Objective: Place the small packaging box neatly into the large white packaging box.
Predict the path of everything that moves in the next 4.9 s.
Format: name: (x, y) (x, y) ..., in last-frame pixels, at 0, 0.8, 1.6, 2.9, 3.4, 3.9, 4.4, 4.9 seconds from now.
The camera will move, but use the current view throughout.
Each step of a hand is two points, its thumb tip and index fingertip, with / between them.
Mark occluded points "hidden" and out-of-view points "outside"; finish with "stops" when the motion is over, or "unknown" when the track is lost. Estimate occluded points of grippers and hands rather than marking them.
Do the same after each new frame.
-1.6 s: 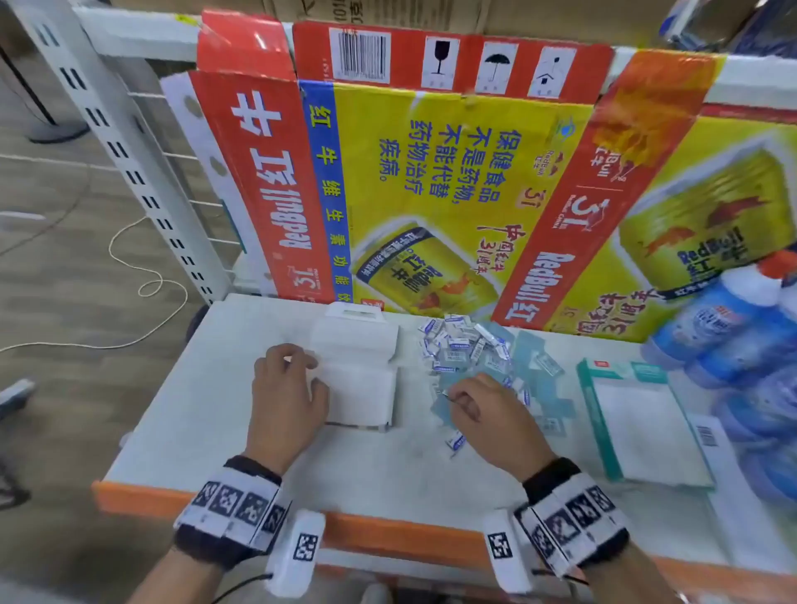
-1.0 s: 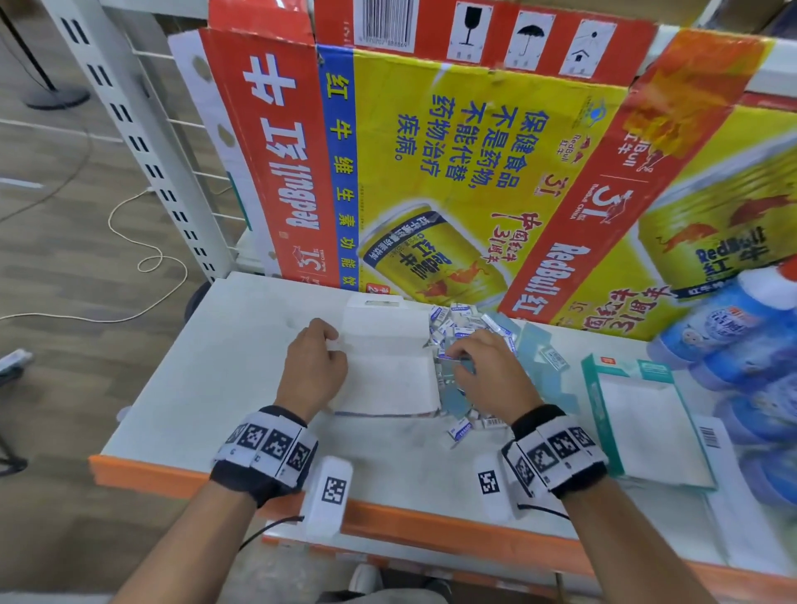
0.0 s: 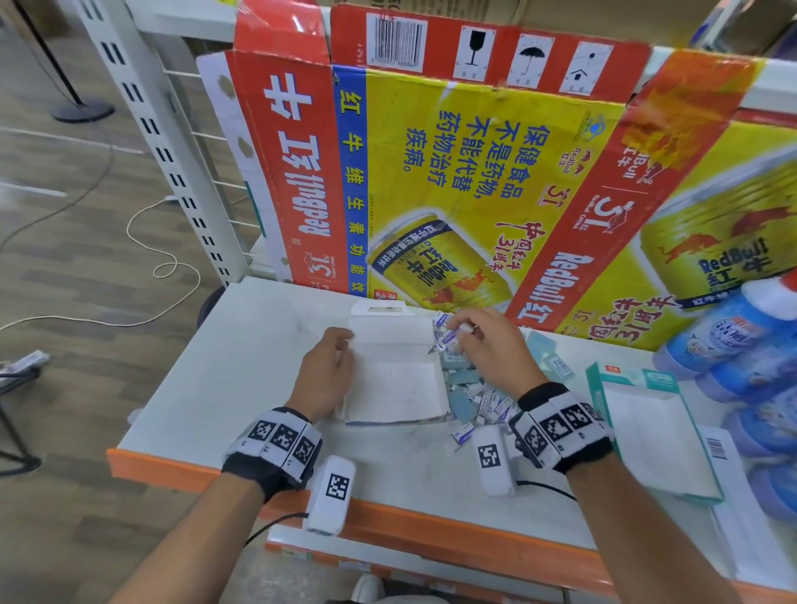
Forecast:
small white and blue box: (448, 336) (362, 374) stops
small white and blue box: hidden hidden hidden (438, 321) (403, 358) (389, 370) stops
left hand: (344, 348)/(349, 334) (339, 358)/(343, 367) (342, 366)/(344, 368) stops
right hand: (461, 329)/(447, 326) (372, 375)/(372, 366) (379, 370)/(372, 372) (455, 321)/(438, 316) (401, 366)/(409, 354) (399, 368)/(395, 361) (398, 365)/(395, 368) (444, 341)/(431, 330)

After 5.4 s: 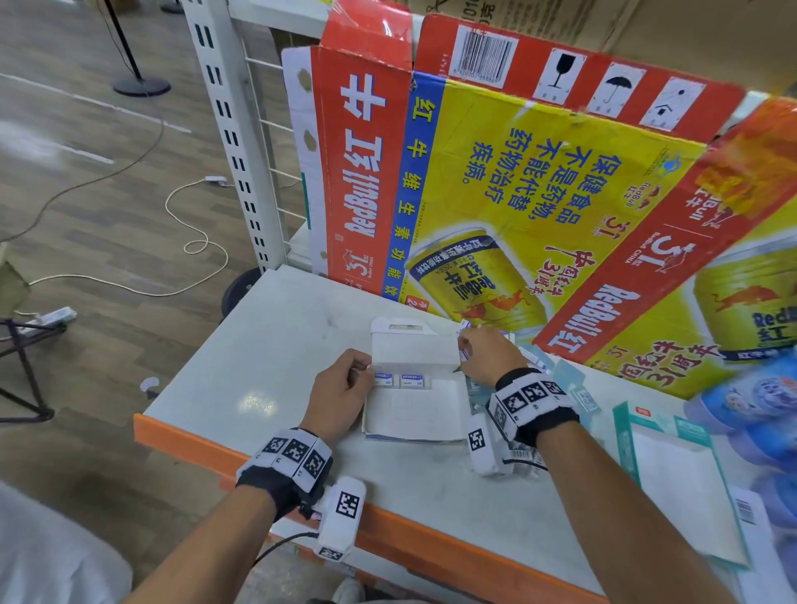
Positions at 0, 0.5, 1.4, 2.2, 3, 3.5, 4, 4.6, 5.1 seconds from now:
small white and blue box: (464, 345) (470, 330) (439, 382) stops
small white and blue box: hidden hidden hidden hidden hidden hidden (489, 336) (428, 375) (380, 392)
right hand: (470, 361)/(462, 352) (473, 338)/(473, 324) (450, 379)/(441, 378) (492, 350)/(478, 350) (477, 344)/(455, 333) (465, 346)/(457, 338) (477, 335)/(484, 333) (441, 370)/(441, 364) (390, 399)/(391, 385)

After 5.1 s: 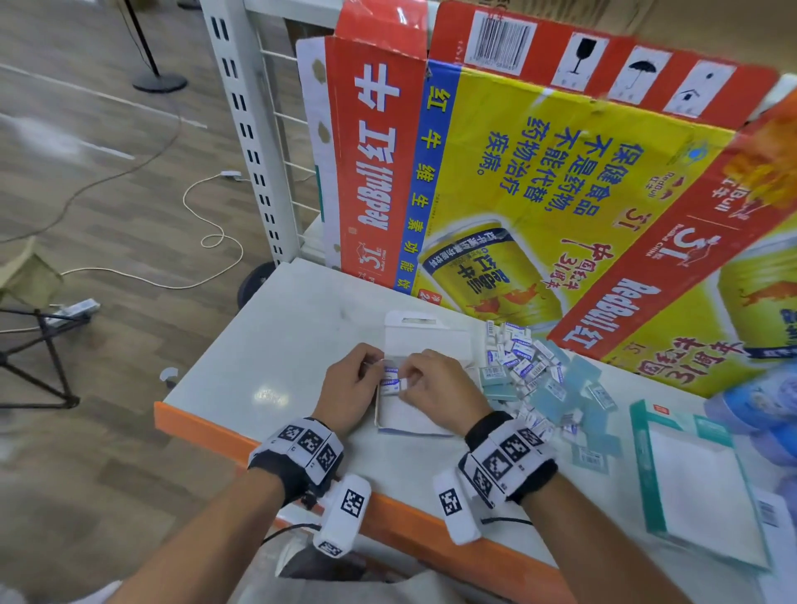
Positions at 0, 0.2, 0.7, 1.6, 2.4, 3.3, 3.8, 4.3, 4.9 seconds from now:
small white and blue box: hidden hidden hidden hidden (482, 343) (417, 388) stops
small white and blue box: hidden hidden hidden hidden hidden hidden hidden (511, 351) (491, 346)
left hand: (376, 362)/(383, 364) (377, 362)/(383, 364) (374, 367)/(382, 363) (370, 372)/(381, 359) stops
right hand: (402, 391)/(402, 378) (402, 390)/(403, 380) (406, 388)/(404, 385) (521, 364)/(490, 355) (484, 350)/(486, 342) (422, 389)/(431, 384) (455, 363)/(447, 372) (520, 355)/(509, 340) (504, 342)/(489, 339)

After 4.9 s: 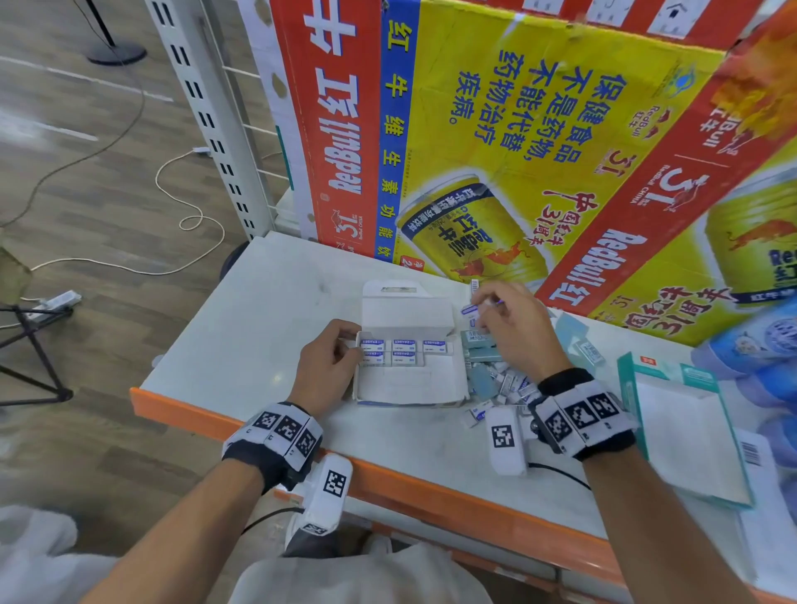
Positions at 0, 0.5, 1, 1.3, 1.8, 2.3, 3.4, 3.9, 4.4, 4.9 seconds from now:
small white and blue box: (474, 309) (437, 351) (435, 358) stops
small white and blue box: hidden hidden hidden hidden hidden hidden (490, 316) (432, 337) (375, 368) (369, 370)
right hand: (488, 303)/(473, 302) (441, 356)/(445, 341) (448, 358)/(444, 348) (447, 359)/(441, 354) (472, 321)/(460, 324) (497, 324)/(462, 316) (492, 321)/(486, 311) (437, 344)/(433, 329) (376, 371)/(383, 359) (378, 373)/(383, 368)

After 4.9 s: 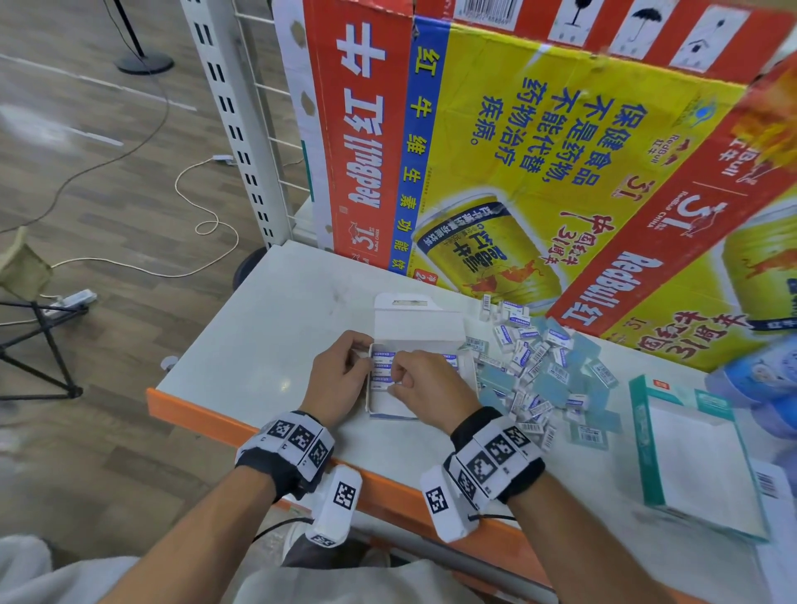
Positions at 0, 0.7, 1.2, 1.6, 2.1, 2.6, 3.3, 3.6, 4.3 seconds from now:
small white and blue box: hidden hidden (486, 354) (500, 329) (440, 365) (418, 382) stops
right hand: (390, 385)/(394, 380) (460, 353)/(453, 359) (480, 357)/(477, 348) (500, 335)/(490, 324) (448, 373)/(445, 357) (426, 386)/(427, 373) (436, 382)/(433, 391) (479, 341)/(470, 348) (494, 344)/(501, 336)

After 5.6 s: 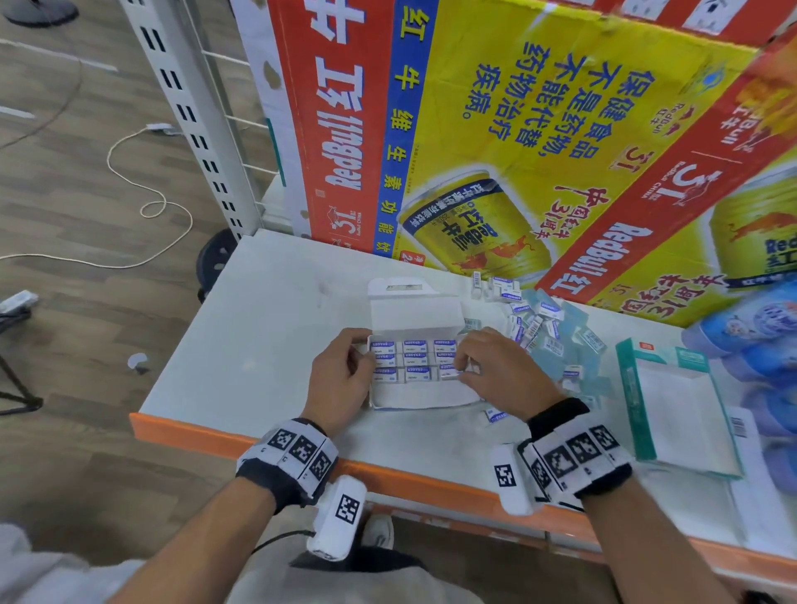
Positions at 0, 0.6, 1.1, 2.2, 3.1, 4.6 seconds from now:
small white and blue box: (496, 413) (496, 413) hidden (499, 416) (391, 388) (385, 388)
right hand: (462, 371)/(461, 370) (463, 367)/(456, 375) (447, 370)/(444, 367) (489, 430)/(481, 409) (401, 392)/(404, 385) (520, 362)/(503, 364)

